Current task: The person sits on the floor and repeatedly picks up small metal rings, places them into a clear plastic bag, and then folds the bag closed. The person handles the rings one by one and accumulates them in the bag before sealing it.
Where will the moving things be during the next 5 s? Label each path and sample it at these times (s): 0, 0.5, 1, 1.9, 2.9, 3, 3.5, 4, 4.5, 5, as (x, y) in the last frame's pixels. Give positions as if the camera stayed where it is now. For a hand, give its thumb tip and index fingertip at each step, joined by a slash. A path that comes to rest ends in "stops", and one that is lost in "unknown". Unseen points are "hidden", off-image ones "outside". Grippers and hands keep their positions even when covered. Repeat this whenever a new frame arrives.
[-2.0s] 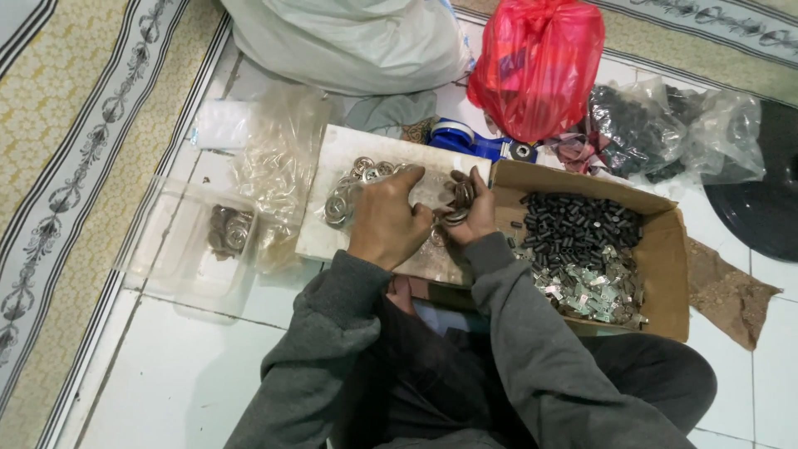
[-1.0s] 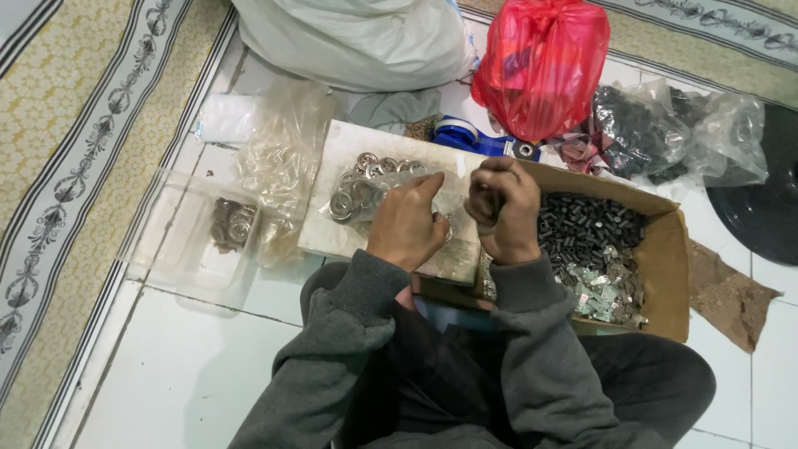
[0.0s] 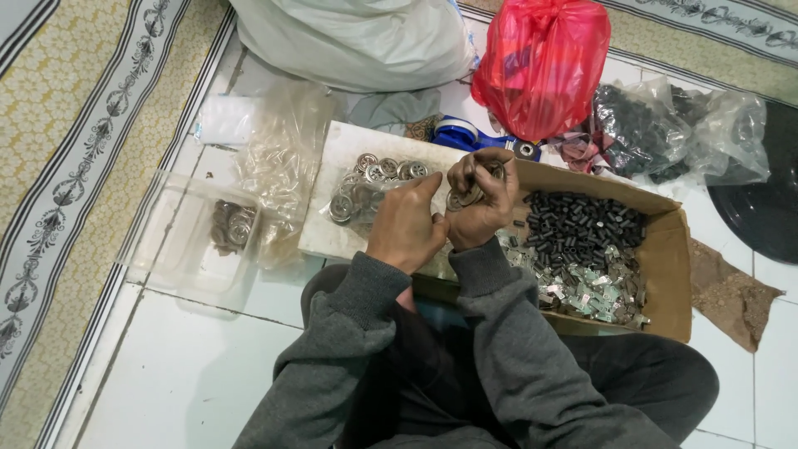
small clear plastic bag: (364, 202) (364, 202) (365, 202) (360, 205) (314, 162) (313, 160) (333, 167) (418, 179) (420, 182) (380, 197)
handful of metal rings: (466, 193) (452, 195) (460, 196) (438, 192) hidden hidden hidden hidden hidden hidden
handful of metal rings: (391, 168) (391, 168) (391, 168) (391, 168) (372, 184) (372, 183) (401, 202) (431, 211) (442, 207) (480, 197)
left hand: (439, 215)/(440, 174) (438, 216)/(439, 174) (435, 212)/(436, 171) (432, 214)/(429, 176) (279, 153)/(279, 110) (279, 152)/(278, 108) (307, 149)/(305, 106) (414, 195)/(413, 154) (420, 203)/(420, 161) (441, 212)/(444, 179)
right hand: (479, 170)/(483, 156) (482, 184)/(471, 169) (489, 198)/(464, 172) (485, 209)/(455, 160) (346, 218)/(347, 169) (357, 202)/(353, 176) (392, 218)/(390, 197) (420, 210)/(427, 207) (428, 196)/(440, 205) (505, 163)/(489, 184)

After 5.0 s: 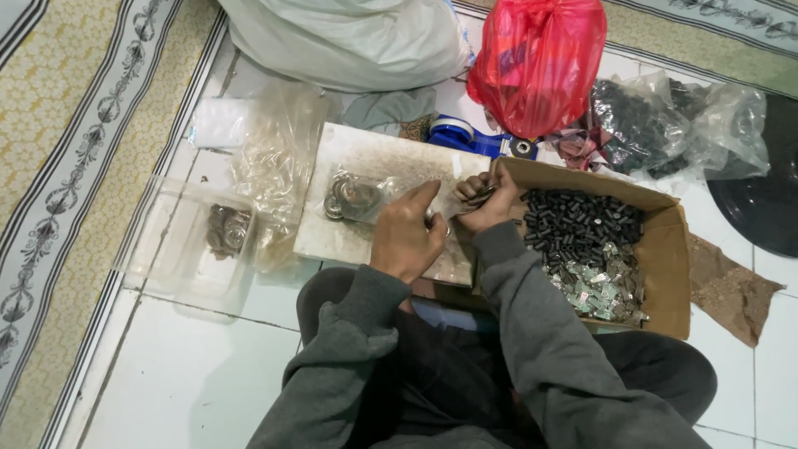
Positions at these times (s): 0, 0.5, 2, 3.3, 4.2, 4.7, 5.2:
small clear plastic bag: (374, 200) (381, 200) (378, 199) (398, 181) (338, 161) (342, 169) (354, 164)
handful of metal rings: (476, 196) (490, 209) (462, 215) hidden hidden hidden hidden
handful of metal rings: hidden hidden hidden (393, 225) (393, 225) (391, 206) (392, 204)
left hand: (435, 214)/(439, 180) (443, 225)/(445, 186) (441, 230)/(439, 185) (398, 190)/(403, 156) (306, 146)/(308, 125) (316, 140)/(302, 116) (340, 145)/(327, 120)
right hand: (501, 162)/(485, 183) (542, 176)/(511, 189) (482, 196)/(469, 194) (414, 177)/(413, 168) (355, 120)/(352, 114) (387, 215)/(416, 166) (391, 196)/(393, 176)

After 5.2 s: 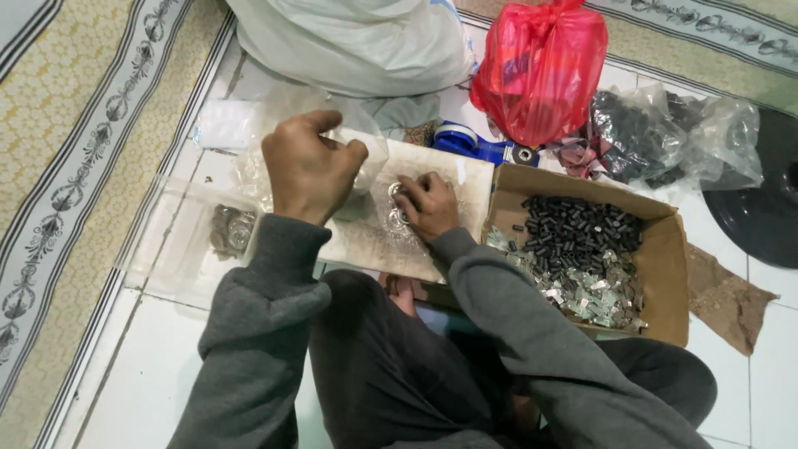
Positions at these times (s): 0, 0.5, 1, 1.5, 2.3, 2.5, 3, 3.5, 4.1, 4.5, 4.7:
small clear plastic bag: (364, 162) (407, 171) (390, 201) (399, 209) (398, 210) (397, 211) (400, 212) (397, 211) (398, 191) (360, 159) (365, 152)
handful of metal rings: (400, 203) (448, 174) (459, 200) (500, 208) (469, 233) (466, 229) (465, 235) hidden hidden hidden hidden
handful of metal rings: hidden hidden hidden hidden hidden hidden hidden hidden (428, 230) (401, 214) (388, 204)
left hand: (351, 143)/(339, 118) (404, 182)/(396, 151) (438, 218)/(432, 192) (444, 238)/(438, 207) (443, 244)/(439, 207) (444, 241)/(440, 205) (442, 240)/(439, 206) (441, 241)/(437, 205) (392, 199)/(381, 162) (351, 154)/(317, 116) (360, 165)/(329, 125)
right hand: (396, 196)/(398, 177) (435, 165)/(445, 153) (451, 181)/(445, 178) (494, 203)/(483, 175) (449, 220)/(440, 199) (442, 217)/(443, 199) (451, 226)/(446, 200) (447, 228)/(444, 194) (473, 199)/(459, 181) (386, 248)/(391, 198) (378, 226)/(376, 195)

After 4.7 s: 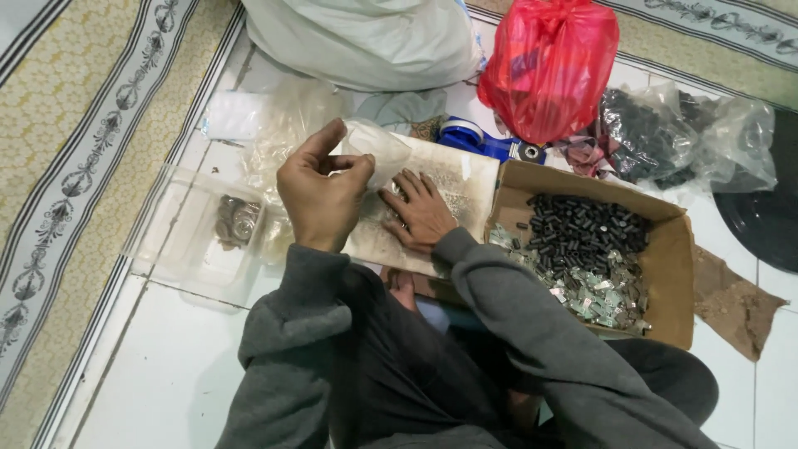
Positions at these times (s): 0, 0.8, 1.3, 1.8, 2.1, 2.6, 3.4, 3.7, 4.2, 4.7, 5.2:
small clear plastic bag: (372, 150) (415, 179) (400, 203) (408, 215) (406, 217) (406, 216) (405, 213) (405, 212) (402, 213) (385, 202) (401, 202)
handful of metal rings: (393, 202) (429, 213) (454, 190) (491, 213) (474, 234) (464, 233) (464, 234) (462, 235) hidden hidden hidden
left hand: (367, 162)/(336, 122) (416, 200)/(395, 160) (437, 229)/(422, 193) (444, 249)/(438, 215) (447, 251)/(447, 219) (452, 251)/(451, 215) (448, 252)/(447, 217) (447, 249)/(444, 215) (446, 249)/(442, 215) (420, 220)/(406, 182) (420, 221)/(399, 183)
right hand: (383, 224)/(381, 193) (420, 221)/(429, 194) (448, 187)/(452, 172) (496, 205)/(484, 190) (467, 237)/(461, 217) (461, 235)/(448, 217) (460, 234)/(457, 212) (458, 233)/(459, 213) (448, 229)/(452, 215) (465, 223)/(466, 206) (431, 228)/(433, 199)

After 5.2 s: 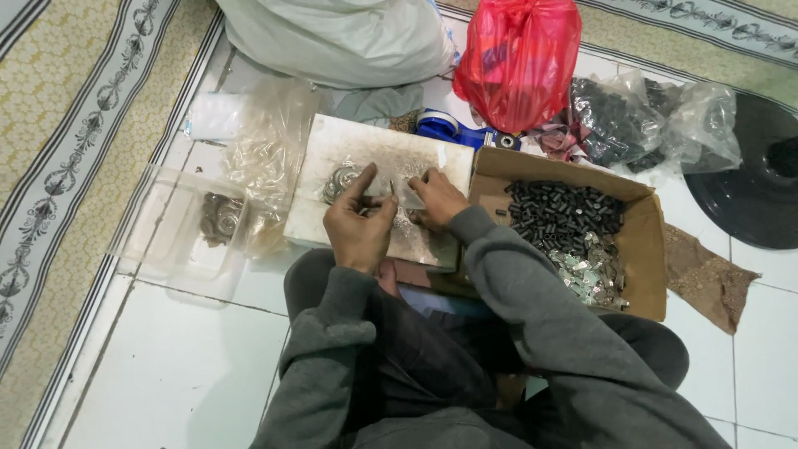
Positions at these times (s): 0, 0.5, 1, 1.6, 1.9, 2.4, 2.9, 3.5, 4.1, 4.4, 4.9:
handful of metal rings: (418, 212) (446, 188) (438, 205) (423, 210) (421, 209) (429, 209) hidden hidden hidden hidden hidden
left hand: (393, 201)/(371, 167) (412, 219)/(397, 184) (416, 221)/(410, 183) (419, 220)/(411, 186) (419, 222)/(411, 187) (420, 226)/(413, 192) (405, 215)/(394, 182) (392, 207)/(372, 178) (393, 215)/(377, 182) stops
right hand: (412, 216)/(412, 188) (434, 190)/(436, 178) (438, 209)/(424, 192) (423, 219)/(421, 210) (421, 212)/(419, 203) (436, 210)/(418, 193) (433, 188)/(426, 179) (411, 203)/(418, 180) (416, 196)/(419, 196) (420, 199)/(422, 188) (429, 226)/(429, 203)

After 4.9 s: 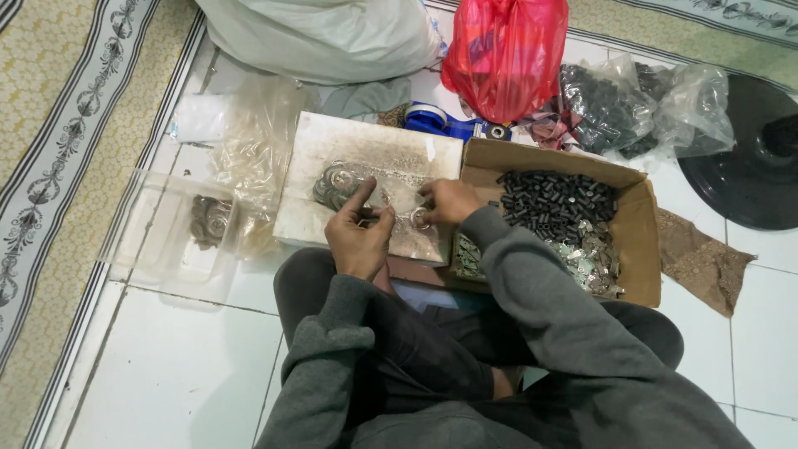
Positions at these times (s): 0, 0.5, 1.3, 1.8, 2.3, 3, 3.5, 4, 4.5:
small clear plastic bag: (362, 191) (361, 194) (366, 194) (385, 165) (424, 177) (441, 185) (435, 184) (442, 183) (435, 170)
metal ring: (420, 217) (440, 207) hidden hidden hidden hidden hidden hidden hidden
left hand: (386, 211)/(370, 179) (402, 223)/(389, 189) (399, 220)/(389, 187) (359, 139)/(347, 78) (391, 160)/(388, 156) (423, 203)/(422, 184) (415, 195)/(412, 186) (431, 193)/(425, 192) (426, 167)/(421, 161)
right hand: (421, 221)/(420, 198) (430, 216)/(426, 200) (414, 206)/(413, 175) (407, 127)/(399, 126) (447, 146)/(441, 125) (444, 171)/(439, 165) (433, 209)/(443, 191) (430, 211)/(441, 192) (446, 170)/(448, 163)

